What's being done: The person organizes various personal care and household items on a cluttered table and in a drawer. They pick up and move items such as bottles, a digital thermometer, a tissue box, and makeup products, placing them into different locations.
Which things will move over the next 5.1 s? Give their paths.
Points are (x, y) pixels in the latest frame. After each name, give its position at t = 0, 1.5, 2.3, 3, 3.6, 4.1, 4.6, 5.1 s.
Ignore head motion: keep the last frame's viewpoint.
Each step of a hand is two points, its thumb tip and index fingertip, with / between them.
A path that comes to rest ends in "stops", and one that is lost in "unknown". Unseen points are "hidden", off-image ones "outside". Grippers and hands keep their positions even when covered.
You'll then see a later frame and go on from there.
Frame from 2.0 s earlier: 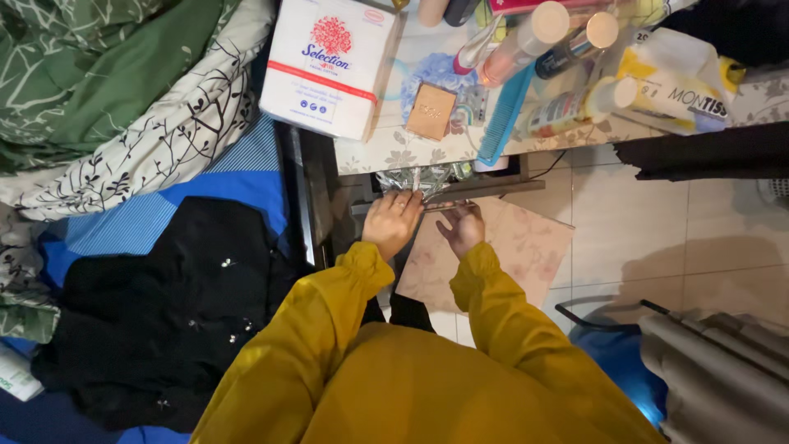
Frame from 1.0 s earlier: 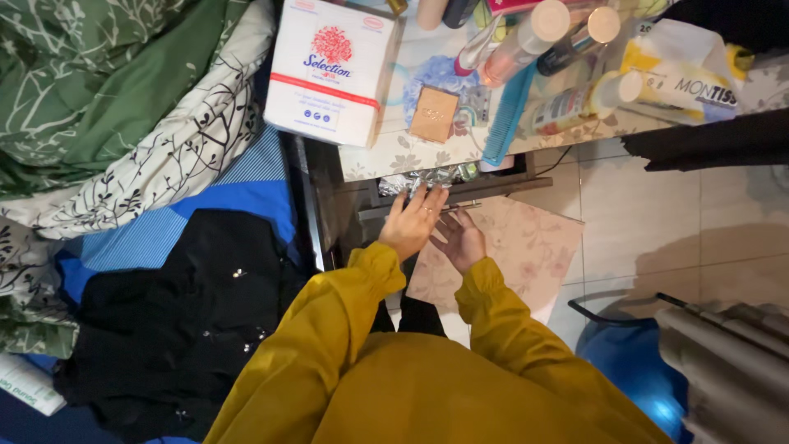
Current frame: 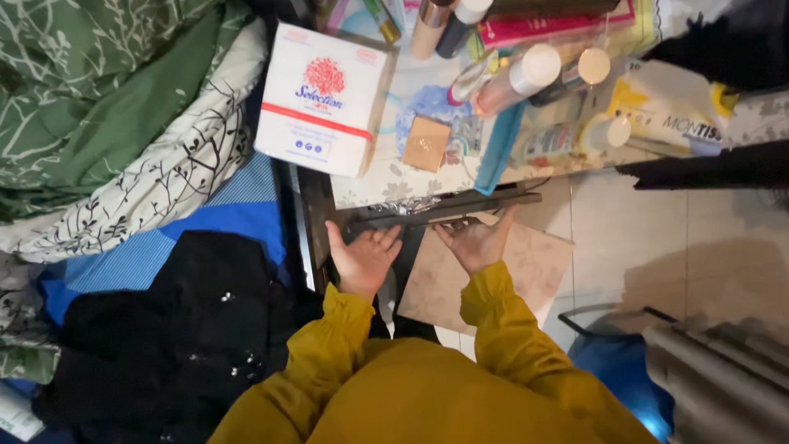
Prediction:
white ultrasound gel bottle: (15, 413) (15, 413) (15, 413) (15, 413) (15, 413) (15, 413) (39, 376) (31, 382)
dark drawer with metal handle: (444, 211) (418, 247) stops
left hand: (326, 221)/(381, 223) (342, 361)/(349, 357) outside outside outside outside outside outside
right hand: (517, 207)/(462, 196) (416, 323)/(411, 317) (350, 431)/(350, 434) outside outside outside outside/(43, 436) outside

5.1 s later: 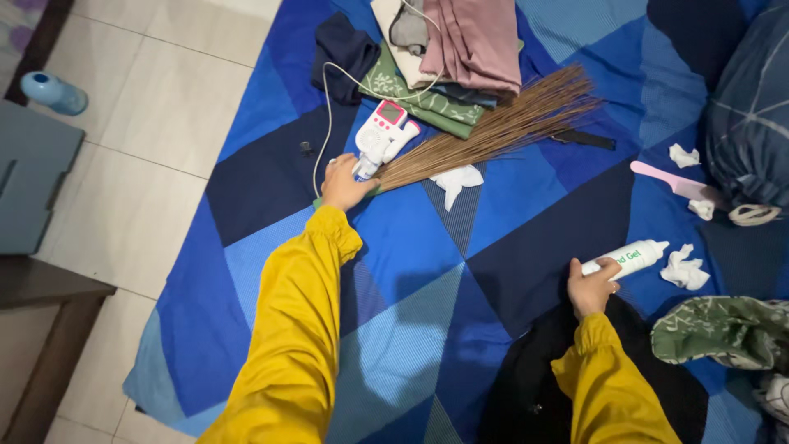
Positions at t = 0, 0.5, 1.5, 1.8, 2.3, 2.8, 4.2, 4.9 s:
small clear spray bottle: (367, 162) (355, 126) outside outside outside outside outside outside
white ultrasound gel bottle: (624, 260) (628, 269) (503, 433) outside outside outside outside outside
pink and white fetal doppler: (383, 128) (386, 128) (468, 412) outside outside outside outside outside
left hand: (378, 183)/(359, 160) (382, 145)/(379, 142) outside outside outside outside outside outside
right hand: (572, 262)/(606, 260) (579, 266)/(605, 262) outside outside outside outside outside outside

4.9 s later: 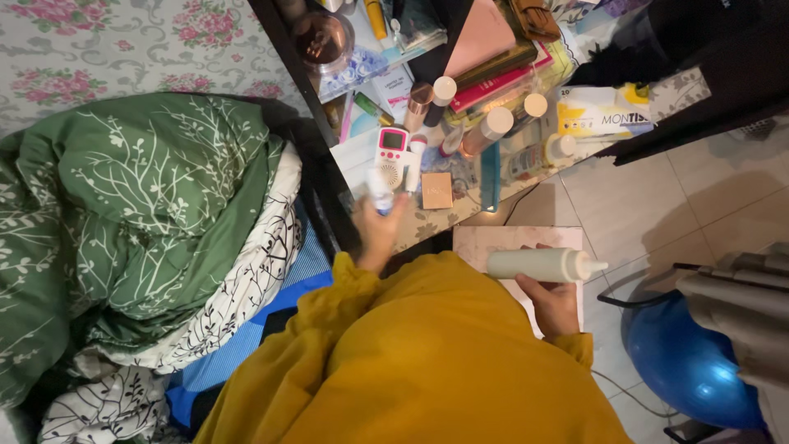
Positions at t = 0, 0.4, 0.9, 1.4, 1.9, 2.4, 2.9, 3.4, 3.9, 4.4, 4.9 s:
small clear spray bottle: (380, 191) (346, 149) (358, 154) (367, 143) stops
white ultrasound gel bottle: (542, 265) (540, 262) (476, 191) (440, 153) (434, 132) stops
left hand: (405, 198)/(385, 196) (368, 150)/(344, 141) (374, 177)/(344, 154) (356, 197)/(335, 181) (368, 236)/(364, 231) (380, 319)/(376, 317) (340, 328)/(328, 324) (334, 281)/(308, 273) (328, 263)/(308, 256) (322, 271)/(306, 263) (340, 269)/(324, 264)
right hand: (522, 277)/(538, 247) (519, 277)/(536, 246) (456, 210)/(471, 180) (427, 167)/(446, 140) (452, 176)/(474, 145) (492, 287)/(487, 278) (414, 301)/(413, 291) (344, 201)/(346, 202) (289, 197)/(300, 177) (349, 241)/(353, 225) (458, 282)/(463, 258)

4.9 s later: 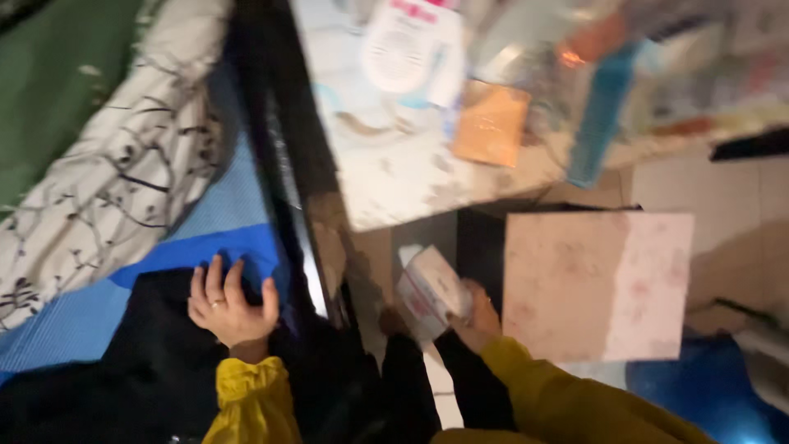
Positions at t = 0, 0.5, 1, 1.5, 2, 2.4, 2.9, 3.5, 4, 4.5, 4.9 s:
white Selection cotton pack: (432, 291) (520, 338) (557, 359) (528, 394) (604, 425) (580, 273) (481, 238) hidden hidden hidden hidden
dark cabinet door: hidden (424, 210) (435, 215) (458, 232) (444, 253) (424, 266) (402, 282) (404, 277) (397, 282) (411, 287) (437, 275)
stool with pink floral top: (597, 286) (597, 286) (597, 286) (612, 315) (614, 321) (605, 350) stops
left hand: (266, 277)/(240, 263) (498, 202)/(481, 186) (508, 203)/(503, 193) (529, 255)/(511, 242) (510, 301)/(503, 283) (473, 332)/(467, 323) (428, 353)/(420, 331) (425, 351)/(419, 332) (425, 358)/(415, 337) (436, 356)/(421, 339) (494, 316)/(478, 300)
right hand: (450, 317)/(466, 284) (552, 384)/(579, 364) (588, 415)/(613, 397) outside/(582, 413) outside/(675, 433) (627, 337)/(623, 299) (521, 274)/(518, 249) (461, 151)/(459, 141) (477, 147)/(468, 139) (537, 369)/(523, 357) (544, 367)/(546, 343)

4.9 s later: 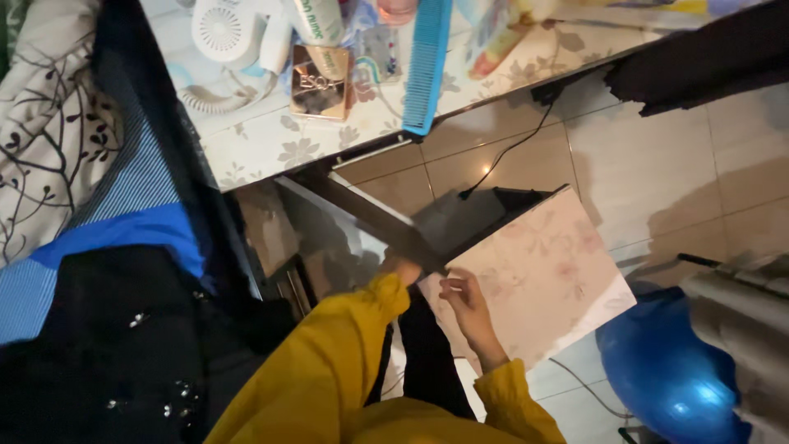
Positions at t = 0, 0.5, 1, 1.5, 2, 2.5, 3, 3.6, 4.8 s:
white Selection cotton pack: hidden hidden hidden hidden hidden hidden (516, 205) (566, 304) (665, 418)
dark cabinet door: (364, 222) (352, 166) (355, 151) (375, 184) (336, 165) (361, 167) (391, 187) (382, 195) (376, 273)
left hand: (421, 256)/(408, 243) (408, 224)/(398, 202) (366, 227)/(357, 206) (408, 206)/(392, 187) (405, 215)/(397, 189) (408, 209)/(395, 197) (412, 216)/(399, 193) (401, 230)/(414, 211) (295, 340)/(303, 329)
right hand: (447, 289)/(452, 269) (454, 248)/(464, 233) (423, 137)/(448, 105) (462, 212)/(453, 212) (369, 116)/(369, 106) (393, 133)/(395, 123) (534, 238)/(523, 228) (583, 346)/(563, 332) outside/(783, 443)

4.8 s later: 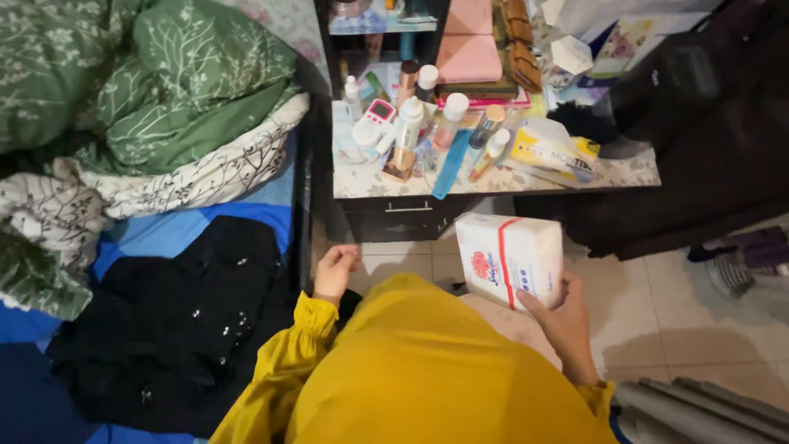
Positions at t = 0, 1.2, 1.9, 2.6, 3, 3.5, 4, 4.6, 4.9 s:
white Selection cotton pack: (510, 260) (595, 154) (577, 13) outside (551, 25) (543, 43) (537, 47) stops
left hand: (351, 253)/(354, 252) (338, 114)/(345, 113) (304, 112)/(310, 111) (295, 129)/(301, 130) (299, 130)/(304, 132) (298, 140)/(301, 142) (310, 119)/(315, 122) (334, 111)/(339, 112) (325, 119)/(324, 116)
right hand: (523, 294)/(552, 274) (580, 177)/(625, 178) (581, 6)/(615, 2) outside (595, 10)/(580, 18) (583, 22)/(599, 22) (569, 85)/(565, 80) (407, 101)/(422, 86) (378, 89)/(403, 60)

